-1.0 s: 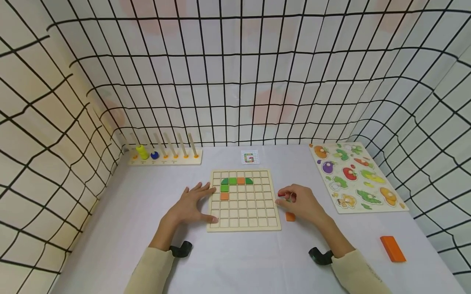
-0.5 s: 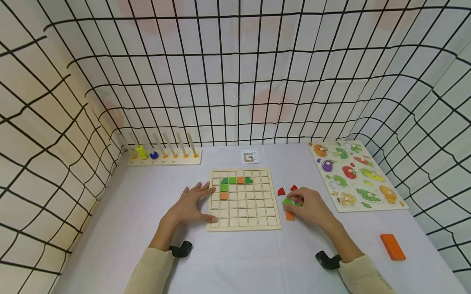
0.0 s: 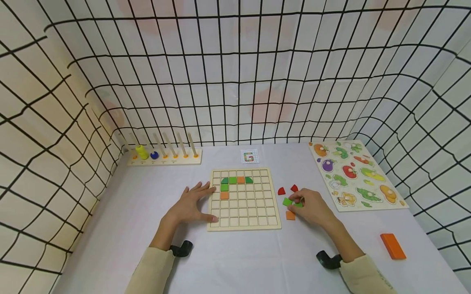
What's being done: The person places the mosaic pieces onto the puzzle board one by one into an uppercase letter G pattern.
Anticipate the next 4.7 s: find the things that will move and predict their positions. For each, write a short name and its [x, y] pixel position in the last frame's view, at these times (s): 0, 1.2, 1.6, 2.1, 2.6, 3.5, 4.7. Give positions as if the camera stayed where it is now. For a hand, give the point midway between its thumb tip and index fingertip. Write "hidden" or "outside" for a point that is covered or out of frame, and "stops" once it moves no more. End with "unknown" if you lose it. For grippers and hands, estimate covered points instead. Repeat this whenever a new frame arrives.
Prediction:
light green square tile: [287, 202] [273, 195] [252, 196] [235, 202] [227, 202] stops
right hand: [292, 204] [276, 196] [256, 198] [238, 203] [230, 203] [229, 203] [275, 191]

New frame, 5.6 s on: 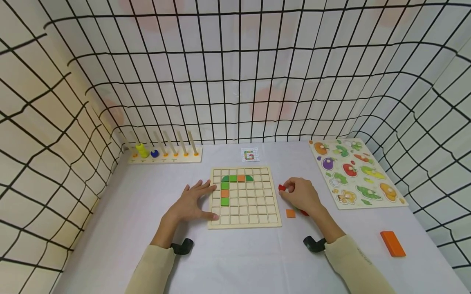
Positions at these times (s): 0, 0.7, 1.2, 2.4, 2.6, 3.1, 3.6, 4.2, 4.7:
red quarter-circle tile: [282, 188] [282, 188] [269, 189] [225, 208] stops
right hand: [285, 190] [286, 189] [274, 191] [231, 210] [230, 211] [230, 210] [230, 210] [248, 199] [274, 194]

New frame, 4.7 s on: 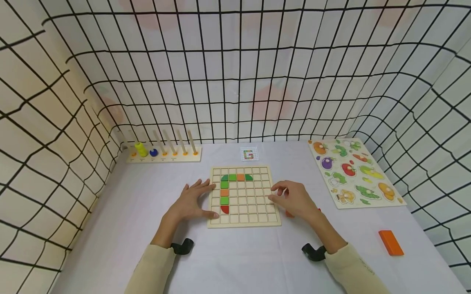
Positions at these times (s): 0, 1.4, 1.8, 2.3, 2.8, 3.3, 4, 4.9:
light green square tile: hidden [305, 199] [303, 195] [286, 194] [264, 199] [251, 203] [238, 207] [234, 209]
right hand: [273, 194] [310, 200] [307, 197] [291, 196] [270, 200] [255, 205] [243, 209] [239, 210]

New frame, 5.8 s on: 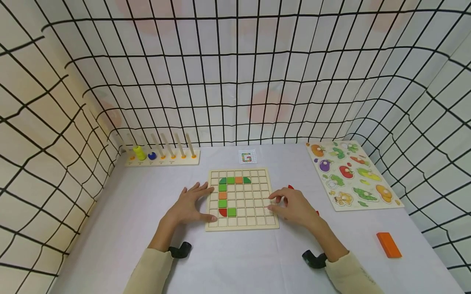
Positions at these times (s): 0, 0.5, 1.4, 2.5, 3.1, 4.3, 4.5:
orange square tile: hidden hidden [287, 213] [263, 205] [247, 208] [241, 211] [241, 211]
right hand: [272, 204] [286, 209] [289, 214] [265, 206] [249, 210] [243, 212] [245, 210]

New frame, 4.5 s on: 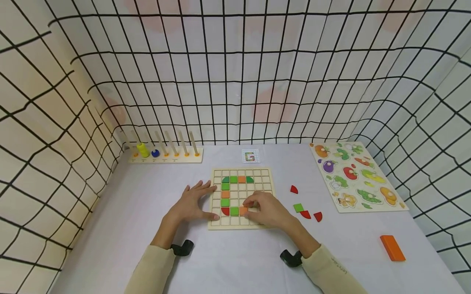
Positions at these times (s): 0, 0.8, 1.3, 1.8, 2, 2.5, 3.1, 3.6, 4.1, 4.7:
red quarter-circle tile: [294, 189] [294, 189] [294, 189] [293, 189] [291, 189] [290, 189] [290, 191] [288, 191] [286, 193] [267, 203]
right hand: [248, 210] [277, 198] [295, 189] [298, 188] [295, 188] [293, 189] [293, 191] [291, 192] [288, 194] [269, 205]

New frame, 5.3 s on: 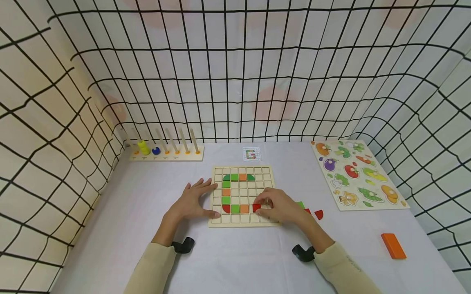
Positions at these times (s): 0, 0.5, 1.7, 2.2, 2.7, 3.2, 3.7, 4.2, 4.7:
light green square tile: [300, 204] [300, 204] hidden hidden [299, 205] [299, 205] [295, 200] [283, 193] [270, 193]
right hand: [258, 208] [257, 208] [263, 204] [285, 201] [300, 205] [303, 206] [299, 202] [287, 195] [274, 195]

